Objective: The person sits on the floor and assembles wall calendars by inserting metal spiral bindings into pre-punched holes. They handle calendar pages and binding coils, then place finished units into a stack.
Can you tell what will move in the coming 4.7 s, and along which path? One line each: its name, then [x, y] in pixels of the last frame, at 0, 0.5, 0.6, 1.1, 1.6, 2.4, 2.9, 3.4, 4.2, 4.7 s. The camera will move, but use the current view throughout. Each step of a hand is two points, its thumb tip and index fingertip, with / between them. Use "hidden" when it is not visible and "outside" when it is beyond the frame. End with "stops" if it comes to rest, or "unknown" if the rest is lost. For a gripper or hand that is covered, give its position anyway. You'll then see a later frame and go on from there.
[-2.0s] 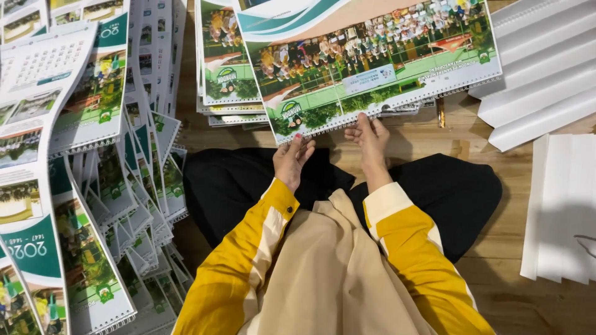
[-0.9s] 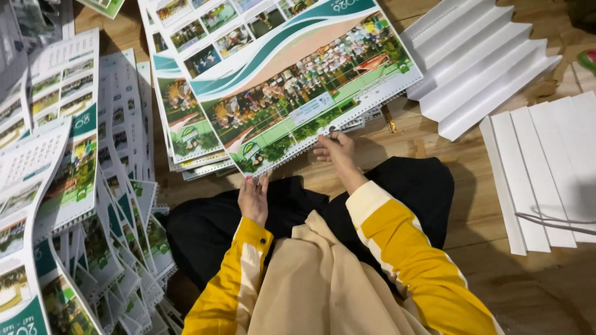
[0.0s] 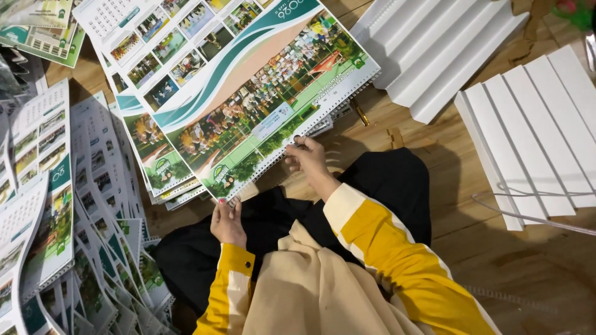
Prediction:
spiral-bound 2026 wall calendar: [228, 73] [238, 84] [241, 84] [251, 95] [261, 102] [241, 87] [224, 63] [224, 63] [225, 79] [214, 95]
left hand: [222, 201]/[221, 200] [226, 200]/[228, 198] [226, 198]/[230, 197] [233, 199]/[235, 198] [229, 202]/[232, 198] [228, 198]/[224, 200] [232, 197]/[229, 197] [234, 196]/[230, 194] [250, 185]/[252, 188] [227, 194]/[232, 200]
right hand: [287, 148]/[295, 141] [287, 148]/[295, 139] [288, 148]/[296, 139] [288, 147]/[296, 141] [289, 146]/[296, 139] [289, 148]/[297, 141] [289, 148]/[295, 143] [287, 146]/[295, 142] [283, 151]/[293, 151] [345, 127]/[360, 136]

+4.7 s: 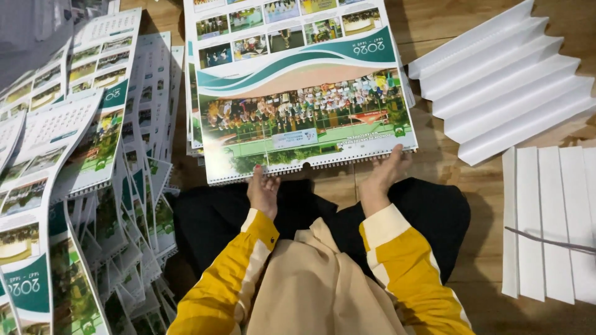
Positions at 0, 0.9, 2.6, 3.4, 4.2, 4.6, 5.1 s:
spiral-bound 2026 wall calendar: [298, 70] [248, 67] [22, 172] stops
set of punched 2026 calendar pages: [193, 107] [193, 107] [193, 107] [292, 60] [296, 52] [289, 56] [292, 49]
left hand: [263, 167]/[262, 175] [240, 157]/[230, 150] unknown
right hand: [400, 144]/[407, 157] [348, 159]/[349, 156] [311, 193]/[313, 186] [393, 116]/[392, 111] [397, 102]/[397, 94] [408, 91]/[400, 81] [399, 99]/[394, 94]

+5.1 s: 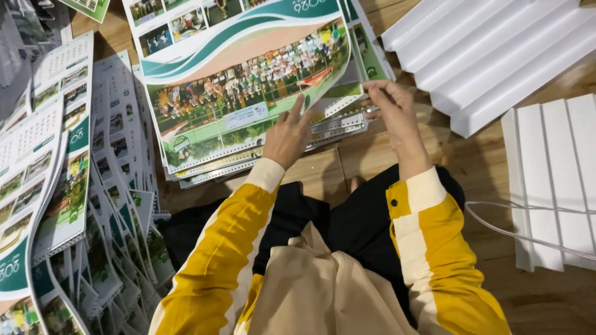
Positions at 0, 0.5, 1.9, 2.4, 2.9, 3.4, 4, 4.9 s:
left hand: [307, 124]/[316, 102] [267, 117]/[269, 121] [269, 119]/[276, 98] [311, 128]/[311, 111] [308, 125]/[310, 114] [311, 124]/[310, 114] [308, 123]/[309, 112] [308, 129]/[301, 114]
right hand: [370, 92]/[364, 85] [367, 101]/[367, 96] [367, 95]/[368, 86] [370, 90]/[367, 84] [368, 88]/[363, 85] [366, 87]/[364, 92] [365, 86]/[362, 90] [338, 106]/[329, 85]

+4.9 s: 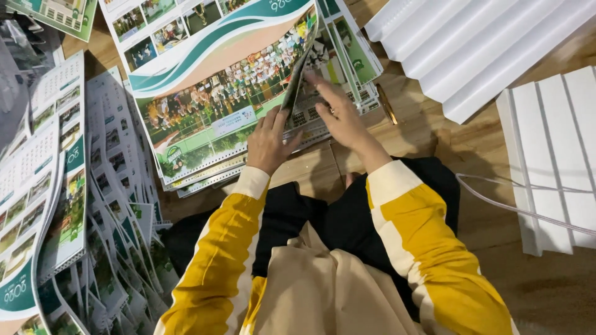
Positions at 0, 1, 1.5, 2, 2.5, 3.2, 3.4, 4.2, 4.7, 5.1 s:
set of punched 2026 calendar pages: [223, 65] [214, 63] [226, 65] [230, 65] [227, 69] [179, 73] [180, 68] [226, 16] [229, 139] [249, 143]
left hand: [295, 129]/[286, 114] [251, 126]/[262, 135] [287, 120]/[283, 107] [271, 127]/[298, 95] [303, 124]/[298, 93] [187, 115]/[173, 104] [169, 107]/[149, 91] [214, 74]/[218, 73] [298, 253]/[310, 251] [184, 194]/[161, 194]
right hand: [320, 103]/[309, 82] [343, 96]/[350, 84] [330, 87]/[330, 65] [342, 80]/[336, 69] [345, 91]/[344, 68] [310, 114]/[310, 89] [328, 99]/[329, 80] [352, 80]/[344, 76] [339, 115]/[347, 107] [310, 149]/[344, 124]

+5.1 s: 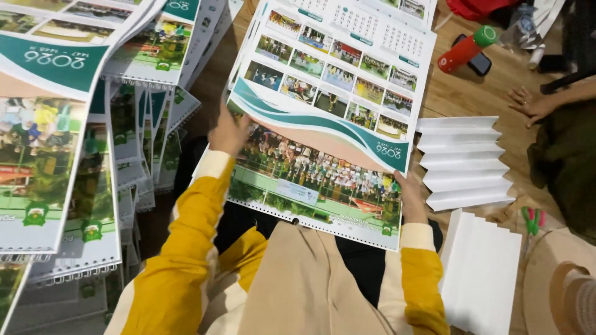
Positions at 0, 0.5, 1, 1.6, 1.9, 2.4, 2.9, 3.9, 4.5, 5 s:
set of punched 2026 calendar pages: [324, 126] [350, 126] [448, 3] [435, 26] [372, 73] [360, 82] [376, 75] stops
white accordion-folded paper tray: [463, 162] [463, 162] [463, 162] [463, 162] [463, 162] [463, 162] [474, 149] [476, 158] stops
left hand: [252, 119]/[229, 103] [261, 131]/[249, 116] [305, 20]/outside [291, 36]/[281, 8] [264, 80]/[257, 75] [259, 93]/[245, 84] [345, 181]/[347, 176] [337, 205]/[337, 203] [362, 178]/[360, 167] [374, 180]/[366, 169]
right hand: [386, 161]/[403, 163] [407, 170]/[420, 163] [481, 98]/[509, 90] [461, 124]/[477, 122] [416, 135]/[431, 128] [417, 133]/[423, 131] [424, 171]/[428, 171] [431, 144]/[437, 139] [408, 182]/[400, 181] [404, 181]/[403, 185]

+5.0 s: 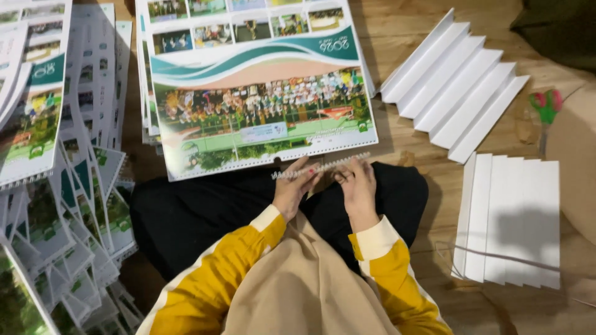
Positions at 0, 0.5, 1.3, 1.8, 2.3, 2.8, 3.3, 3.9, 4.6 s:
set of punched 2026 calendar pages: [257, 63] [257, 63] [257, 63] [257, 63] [257, 63] [256, 74] [254, 72] [252, 75] [254, 76]
white metal spiral binding: [321, 167] [322, 156] [328, 155] [329, 153] [335, 153] [333, 151] stops
left hand: [312, 172]/[307, 158] [309, 158]/[308, 160] [302, 151]/[306, 160] [304, 150]/[306, 159] [305, 152]/[308, 159] [300, 150]/[305, 158] [303, 150]/[310, 158] [301, 151]/[306, 161] [299, 154]/[296, 160]
right hand: [350, 158]/[354, 160] [338, 152]/[336, 156] [352, 149]/[349, 147] [349, 146]/[349, 151] [356, 150]/[352, 147] [357, 145]/[355, 144] [359, 151]/[355, 146] [352, 148]/[352, 147] [351, 148]/[357, 150]

